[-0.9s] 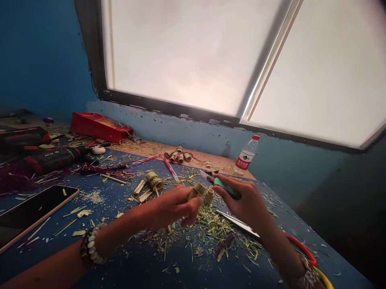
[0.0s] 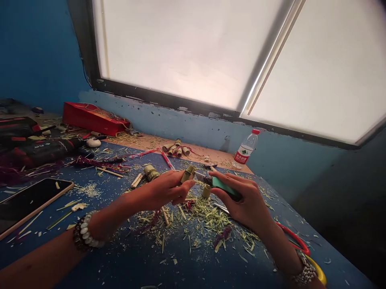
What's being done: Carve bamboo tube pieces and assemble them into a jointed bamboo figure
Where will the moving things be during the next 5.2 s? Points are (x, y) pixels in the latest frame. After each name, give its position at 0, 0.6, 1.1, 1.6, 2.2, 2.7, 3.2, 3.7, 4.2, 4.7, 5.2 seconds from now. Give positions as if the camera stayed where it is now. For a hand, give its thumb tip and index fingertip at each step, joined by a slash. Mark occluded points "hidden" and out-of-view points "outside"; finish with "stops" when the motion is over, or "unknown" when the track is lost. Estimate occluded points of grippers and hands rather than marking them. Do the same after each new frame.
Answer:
green utility knife: (222, 186) (222, 185) (220, 189) (220, 182) (220, 187) (219, 186) (220, 194) (243, 164) (221, 193) (222, 176) (203, 174)
short carved bamboo tube: (188, 175) (191, 175) (188, 178) (189, 172) (189, 174) (188, 172) (193, 177) (194, 171) (197, 183) (195, 175) (188, 175)
left hand: (195, 182)/(181, 198) (196, 180)/(183, 201) (196, 184)/(183, 202) (194, 177)/(182, 197) (194, 182)/(183, 200) (194, 177)/(184, 197) (201, 182)/(188, 207) (199, 178)/(187, 197) (202, 180)/(195, 203) (202, 183)/(198, 189) (191, 182)/(193, 179)
right hand: (211, 191)/(206, 176) (211, 188)/(205, 176) (207, 194)/(202, 178) (214, 182)/(209, 171) (208, 192)/(203, 177) (212, 188)/(205, 175) (212, 200)/(200, 180) (232, 169)/(226, 161) (210, 197)/(201, 178) (215, 175)/(211, 173) (189, 181)/(191, 172)

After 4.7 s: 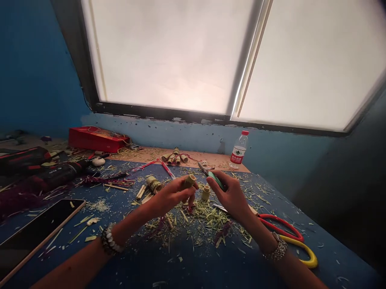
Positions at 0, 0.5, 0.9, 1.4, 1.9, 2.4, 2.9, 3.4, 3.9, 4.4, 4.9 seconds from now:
green utility knife: (214, 178) (197, 179) (201, 184) (204, 190) (206, 191) (208, 191) (205, 196) (205, 190) (210, 187) (206, 183) (204, 184)
short carved bamboo tube: (189, 181) (184, 181) (188, 176) (193, 182) (192, 180) (192, 183) (189, 191) (188, 186) (193, 186) (191, 178) (188, 183)
left hand: (196, 186)/(194, 192) (188, 187)/(190, 184) (189, 180)/(189, 173) (192, 188)/(188, 182) (191, 185)/(189, 179) (186, 178)/(188, 181) (186, 190)/(185, 191) (185, 187)/(184, 189) (183, 177)/(180, 189) (183, 176)/(177, 187) (190, 188)/(182, 158)
right hand: (207, 178)/(205, 177) (185, 186)/(187, 178) (189, 184)/(195, 178) (191, 190)/(197, 183) (192, 190)/(191, 184) (194, 191)/(190, 185) (191, 194)/(190, 190) (191, 190)/(190, 187) (198, 186)/(195, 188) (195, 182)/(197, 184) (191, 185)/(194, 188)

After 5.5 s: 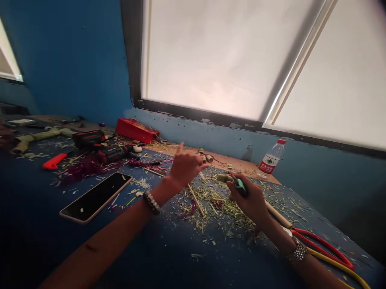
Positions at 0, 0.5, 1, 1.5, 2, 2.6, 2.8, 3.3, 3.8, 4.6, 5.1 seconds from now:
green utility knife: (239, 185) (240, 186) (239, 187) (236, 188) (234, 188) (245, 181) (243, 182) (232, 179) (236, 180) (235, 182) (248, 176)
short carved bamboo tube: (223, 178) (221, 180) (220, 180) (218, 181) (217, 182) (229, 172) (227, 174) (219, 167) (219, 172) (225, 173) (224, 171)
right hand: (228, 184)/(228, 180) (227, 186)/(226, 180) (227, 188)/(226, 182) (225, 189)/(223, 183) (225, 188)/(222, 181) (233, 177)/(238, 174) (229, 180)/(234, 177) (232, 178)/(227, 184) (230, 180)/(230, 183) (233, 181)/(229, 186) (247, 170)/(244, 180)

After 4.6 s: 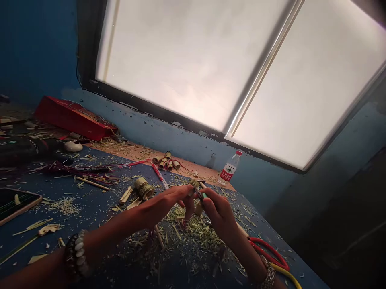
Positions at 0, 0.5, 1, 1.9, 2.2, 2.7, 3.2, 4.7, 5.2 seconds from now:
green utility knife: (203, 197) (216, 188) (203, 191) (217, 187) (210, 188) (209, 191) (207, 191) (235, 198) (231, 200)
short carved bamboo tube: (194, 187) (193, 184) (191, 186) (184, 183) (169, 195) stops
wide jointed bamboo piece: (144, 188) (144, 188) (144, 188) (144, 188) (144, 188) (145, 191) (153, 183) (183, 189) (177, 190)
thin bamboo stick: (159, 236) (159, 236) (159, 236) (159, 236) (159, 236) (159, 236) (176, 192) (214, 185) (206, 187)
small pale bamboo tube: hidden hidden hidden hidden hidden hidden hidden (158, 185) (162, 173)
left hand: (194, 183)/(190, 218) (191, 183)/(187, 208) (193, 184)/(187, 211) (189, 192)/(188, 185) (171, 156)/(175, 156) (155, 183)/(152, 174) (151, 194)/(159, 185) (175, 157)/(176, 179) (164, 182)/(167, 170)
right hand: (201, 197)/(197, 201) (215, 183)/(211, 193) (199, 193)/(200, 200) (219, 181)/(210, 190) (211, 184)/(206, 193) (211, 184)/(206, 195) (207, 186)/(201, 194) (225, 182)/(223, 182) (222, 183)/(220, 183)

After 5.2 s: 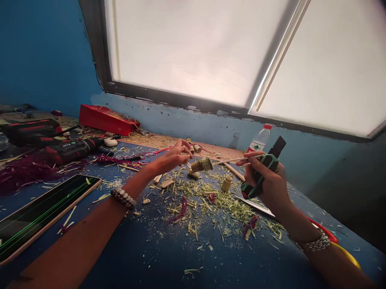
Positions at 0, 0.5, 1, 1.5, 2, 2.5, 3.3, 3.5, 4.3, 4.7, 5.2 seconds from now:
green utility knife: (261, 172) (259, 172) (258, 173) (262, 172) (260, 171) (264, 171) (260, 174) (248, 185) (224, 203) stops
wide jointed bamboo piece: (202, 165) (202, 165) (200, 166) (208, 164) (215, 170) (221, 168) (209, 138) (193, 124) (222, 154) (209, 175) (238, 193)
thin bamboo stick: (230, 160) (229, 160) (225, 163) (233, 160) (239, 162) (246, 159) (261, 147) (236, 150) (245, 168) (276, 173) (307, 178)
small pale bamboo tube: (185, 154) (187, 171) hidden hidden hidden hidden (182, 144) (180, 149) hidden hidden hidden
left hand: (189, 162)/(189, 151) (199, 144)/(204, 158) (206, 150)/(204, 165) (212, 172)/(202, 171) (216, 180)/(204, 181) (221, 171)/(206, 186) (206, 142)/(199, 144) (189, 125)/(189, 134) (218, 156)/(213, 155) (210, 184)/(207, 172) (236, 206)/(217, 195)
right hand: (249, 156)/(246, 157) (247, 157)/(245, 157) (246, 158)/(242, 158) (253, 152)/(248, 155) (254, 150)/(251, 157) (262, 148)/(259, 156) (262, 151)/(249, 151) (235, 167)/(226, 172) (228, 169)/(218, 175) (223, 180)/(224, 189) (265, 200)/(254, 209)

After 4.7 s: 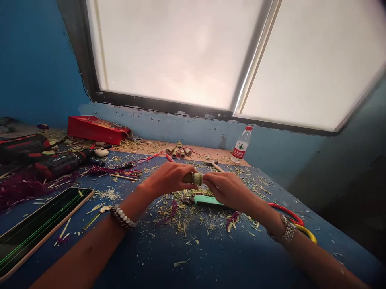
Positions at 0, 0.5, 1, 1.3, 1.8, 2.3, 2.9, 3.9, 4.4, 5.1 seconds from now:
wide jointed bamboo piece: (194, 178) (213, 193) (185, 155) (184, 157) (173, 153) (188, 168) (193, 173) (201, 168) (186, 157) (135, 137)
thin bamboo stick: (229, 175) (253, 176) (277, 177) (227, 190) hidden hidden hidden (191, 178) hidden hidden
left hand: (196, 186)/(193, 175) (216, 203)/(202, 195) (199, 167)/(187, 160) (191, 165)/(182, 159) (183, 165)/(178, 159) (191, 172)/(189, 155) (199, 182)/(193, 161) (179, 171)/(183, 173) (188, 159)/(191, 153) (139, 135)/(141, 137)
right hand: (207, 181)/(209, 189) (240, 196)/(231, 204) (304, 188)/(307, 201) (237, 195)/(245, 212) (174, 146)/(181, 161) (189, 152)/(191, 164) (195, 156)/(200, 172) (198, 159)/(197, 169) (187, 150)/(187, 159) (145, 206)/(136, 215)

